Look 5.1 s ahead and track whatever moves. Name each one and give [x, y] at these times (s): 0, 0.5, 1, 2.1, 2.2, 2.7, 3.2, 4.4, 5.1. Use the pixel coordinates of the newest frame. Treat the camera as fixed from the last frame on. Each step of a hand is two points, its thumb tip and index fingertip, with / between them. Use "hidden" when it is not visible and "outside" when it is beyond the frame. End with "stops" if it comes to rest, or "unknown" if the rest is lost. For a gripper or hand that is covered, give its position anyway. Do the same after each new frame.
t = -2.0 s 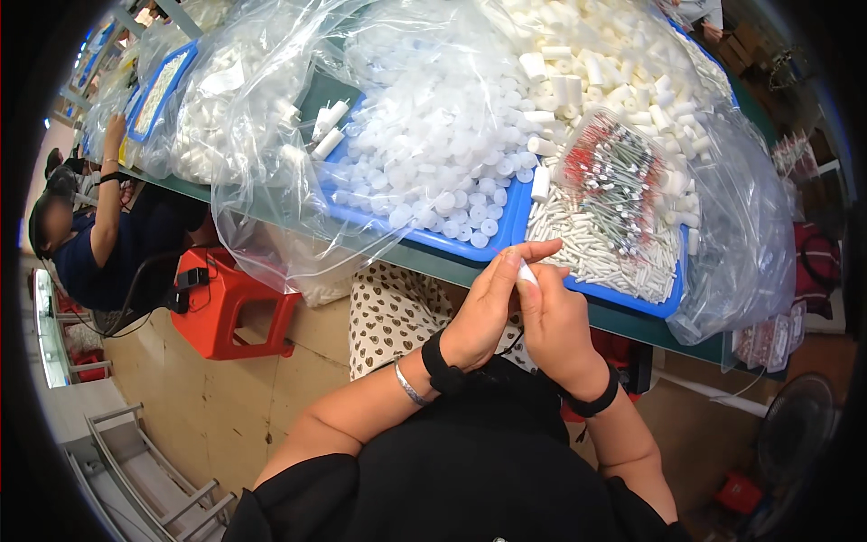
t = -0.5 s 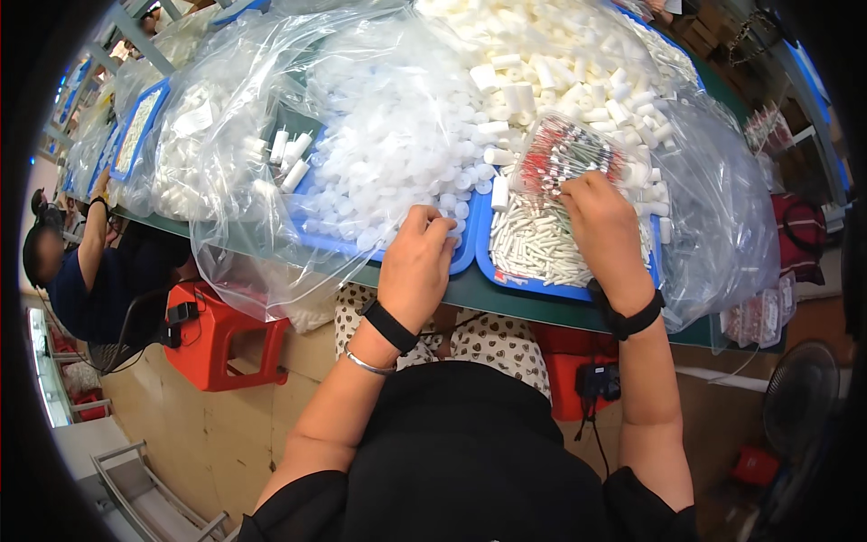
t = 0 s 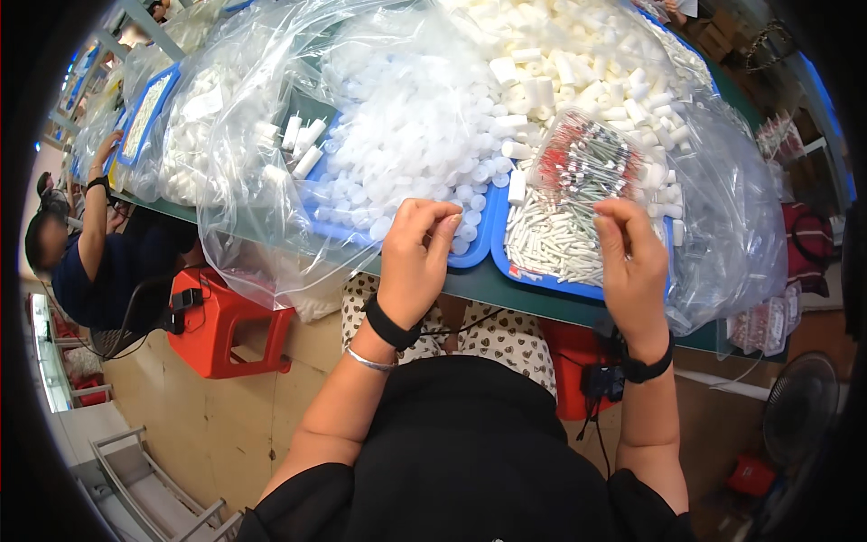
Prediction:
white cylindrical housing: [677, 233] [677, 233] [677, 233] [677, 233] [677, 233] [677, 233] [677, 233] [676, 229] [560, 297]
translucent round cap: hidden [487, 263] [494, 267] [485, 254] [482, 252] [471, 236] [478, 237] [502, 262] [535, 293]
thin wire component with red leads: [600, 210] [523, 277] [524, 280] [503, 261] [500, 261] [485, 244] [492, 243] [513, 272] [541, 311]
thin white sleeve: hidden hidden hidden hidden hidden [539, 232] [530, 255] [530, 286] [548, 326]
left hand: [458, 223]/[457, 212] [469, 255]/[494, 248] [482, 261]/[502, 251] [470, 249]/[488, 239] [469, 249]/[487, 239] [455, 232]/[474, 222] [465, 232]/[481, 222] [489, 255]/[508, 249] [528, 293]/[548, 282]
right hand: [597, 224]/[600, 207] [534, 289]/[539, 282] [539, 289]/[544, 281] [547, 252]/[538, 241] [545, 252]/[539, 246] [544, 256]/[543, 243] [545, 266]/[546, 254] [674, 231]/[680, 227] [565, 300]/[553, 282]

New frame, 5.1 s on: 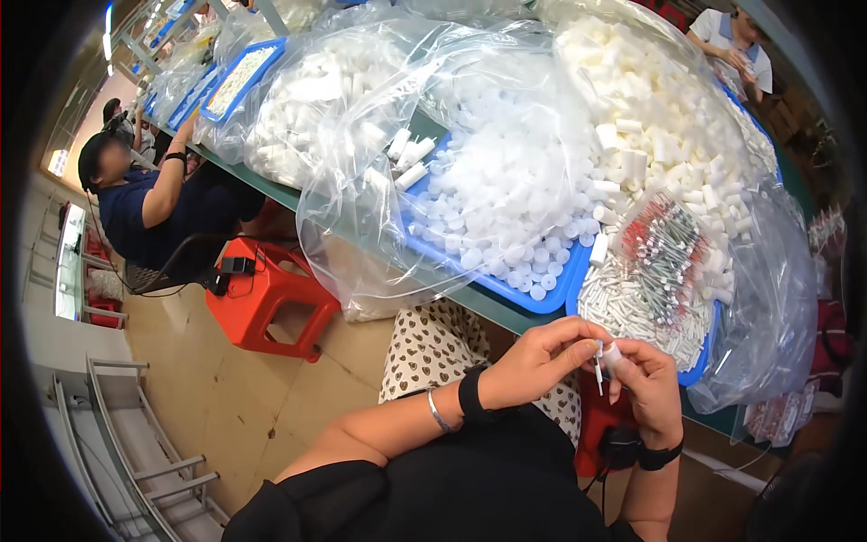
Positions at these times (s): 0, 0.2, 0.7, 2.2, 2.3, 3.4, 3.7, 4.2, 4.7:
white cylindrical housing: [612, 356] [604, 368] [588, 365] [590, 338] [589, 337] [592, 361] [587, 358] [581, 356] [581, 347]
translucent round cap: [596, 348] [592, 347] [585, 345] [564, 327] [562, 326] [572, 354] [569, 354] [570, 347] [572, 340]
thin white sleeve: [600, 379] [590, 384] [593, 378] [602, 348] [601, 347] hidden hidden hidden hidden
left hand: [592, 346]/[608, 341] [591, 353]/[600, 347] [581, 337]/[593, 341] [582, 320]/[594, 332] [580, 318]/[593, 330] [595, 372]/[611, 337] [594, 373]/[614, 336] [577, 334]/[608, 325] [567, 319]/[601, 317]
right hand: [618, 359]/[610, 341] [614, 359]/[600, 352] [598, 361]/[596, 355] [603, 372]/[613, 345] [602, 371]/[612, 344] [594, 373]/[599, 353] [583, 370]/[589, 350] [571, 362]/[582, 344] [570, 355]/[586, 331]

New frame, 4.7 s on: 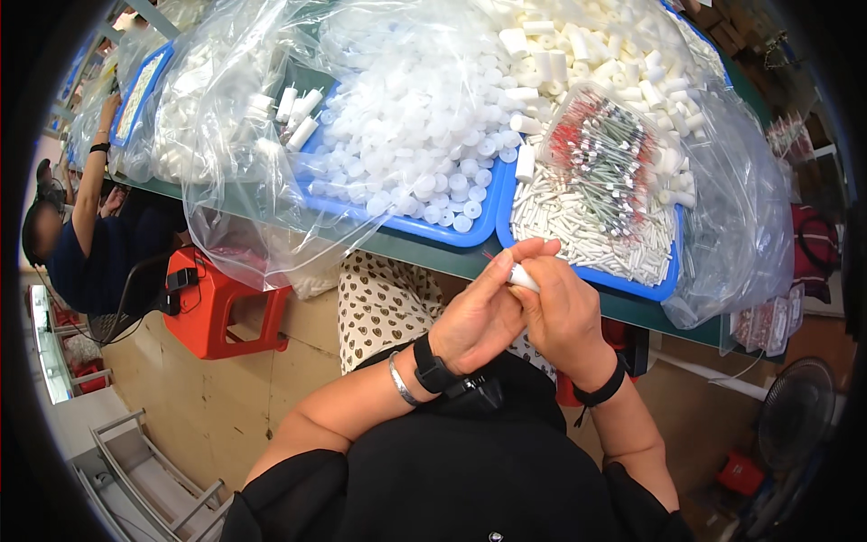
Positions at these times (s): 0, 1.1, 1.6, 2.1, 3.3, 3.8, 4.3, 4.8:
white cylindrical housing: [523, 278] [520, 270] [519, 265] [516, 270] [325, 111] stops
translucent round cap: [513, 271] [514, 256] [509, 254] [506, 251] hidden hidden hidden hidden
thin wire component with red leads: hidden hidden hidden hidden [641, 221] [573, 252] [570, 256] [547, 264]
left hand: [502, 249]/[543, 240] [504, 232]/[547, 235] [496, 225]/[540, 227] [477, 223]/[528, 225] [476, 210]/[481, 196] [500, 241]/[516, 236] [504, 242]/[519, 238] [512, 250]/[529, 242]
right hand: [516, 288]/[527, 258] [532, 264]/[509, 274] [517, 272]/[516, 265] [537, 259]/[499, 267] [642, 226]/[640, 215] [592, 254]/[585, 243] [587, 264]/[582, 252] [555, 280]/[557, 268]

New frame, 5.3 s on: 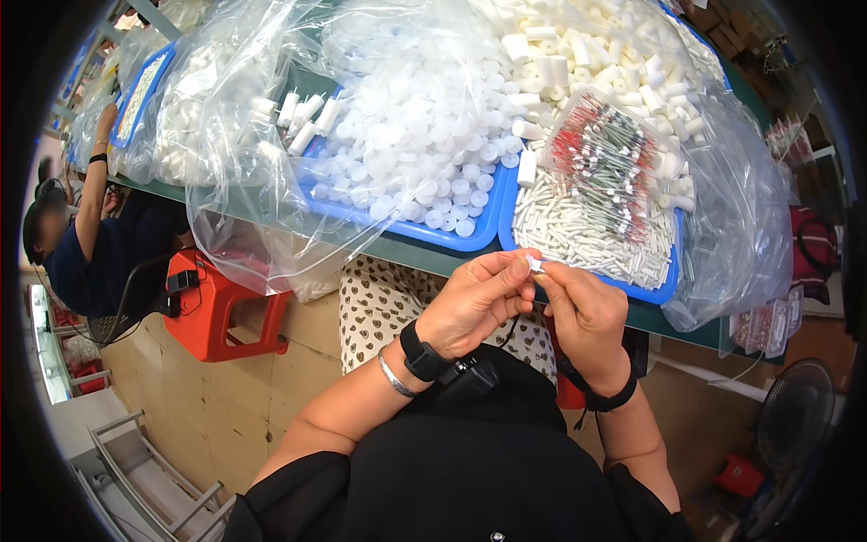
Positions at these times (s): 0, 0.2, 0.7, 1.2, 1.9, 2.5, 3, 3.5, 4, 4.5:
white cylindrical housing: [527, 168] [527, 168] [527, 168] [527, 168] [527, 168] [522, 165] [525, 239] [524, 288] [530, 277] [522, 268]
translucent round cap: [532, 264] [519, 252] [496, 228] [501, 225] [520, 242] [467, 214] [495, 239] [522, 260] [515, 257] [501, 255]
thin wire component with red leads: [540, 270] [531, 266] [515, 237] [519, 234] [529, 251] [479, 224] [503, 257] [527, 277] hidden hidden
thin white sleeve: hidden hidden hidden [547, 245] [520, 241] [495, 238] [515, 282] [536, 300] [549, 307] [552, 284]
left hand: [516, 258]/[539, 258] [499, 244]/[515, 239] [480, 221]/[498, 216] [486, 221]/[500, 210] [511, 244]/[523, 224] [450, 208]/[469, 199] [476, 233]/[506, 225] [506, 251]/[527, 251] [530, 278]/[534, 247] [520, 250]/[532, 256]
right hand: [544, 281]/[545, 268] [545, 272]/[548, 258] [578, 232]/[579, 223] [555, 257]/[558, 245] [531, 260]/[530, 247] [535, 193]/[523, 172] [527, 246]/[520, 231] [538, 279]/[533, 272] [637, 252]/[635, 244] [693, 258]/[697, 244]

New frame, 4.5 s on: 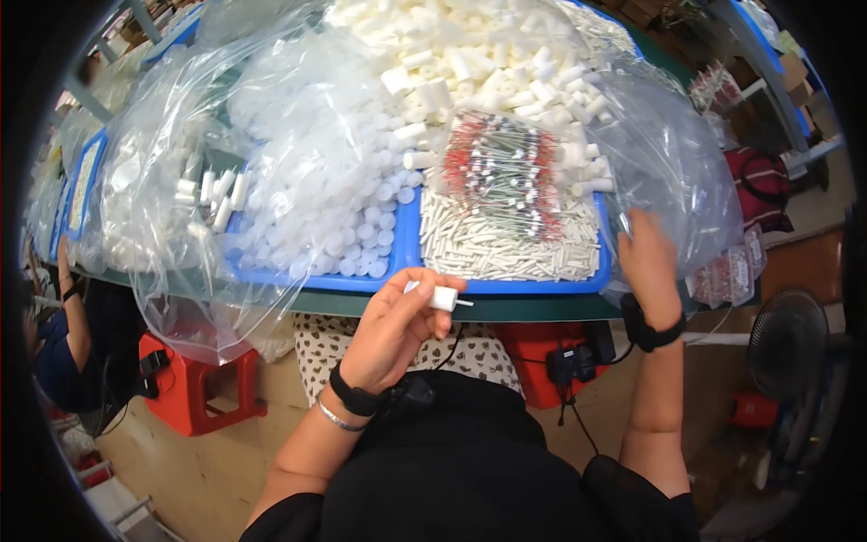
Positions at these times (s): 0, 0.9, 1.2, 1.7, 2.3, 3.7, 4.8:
white cylindrical housing: [433, 295] [436, 321] [446, 307] [439, 302] [430, 290] [216, 192] [216, 192]
translucent round cap: [409, 289] [427, 321] [426, 312] [423, 298] [421, 281] hidden hidden
left hand: [425, 280]/[441, 282] [461, 323]/[466, 284] [429, 286]/[462, 258] [410, 281]/[451, 259] [392, 275]/[438, 252] [386, 245]/[382, 232] [389, 256]/[411, 250]
right hand: [622, 235]/[623, 220] [453, 327]/[444, 307] [443, 317]/[441, 291] [430, 310]/[437, 286] [431, 298]/[426, 290] [493, 216]/[488, 212] [475, 238]/[473, 229]

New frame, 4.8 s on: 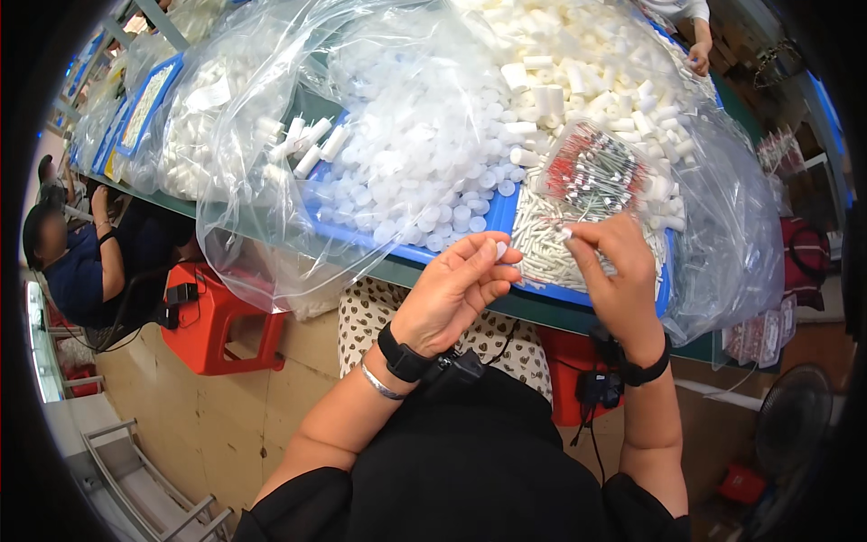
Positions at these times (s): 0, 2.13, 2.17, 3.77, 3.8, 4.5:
translucent round cap: [500, 249] [510, 262] [506, 258] [480, 237] [480, 237] [518, 261]
thin wire component with red leads: [565, 234] [519, 271] [521, 270] [497, 246] [497, 246] [528, 269]
left hand: [485, 241]/[504, 241] [494, 258]/[509, 255] [491, 255]/[505, 253] [466, 236]/[483, 229] [466, 236]/[483, 229] [507, 264]/[520, 249]
right hand: [572, 245]/[574, 236] [533, 277]/[523, 278] [539, 271]/[531, 269] [542, 264]/[541, 255] [543, 265]/[541, 255] [537, 274]/[528, 266]

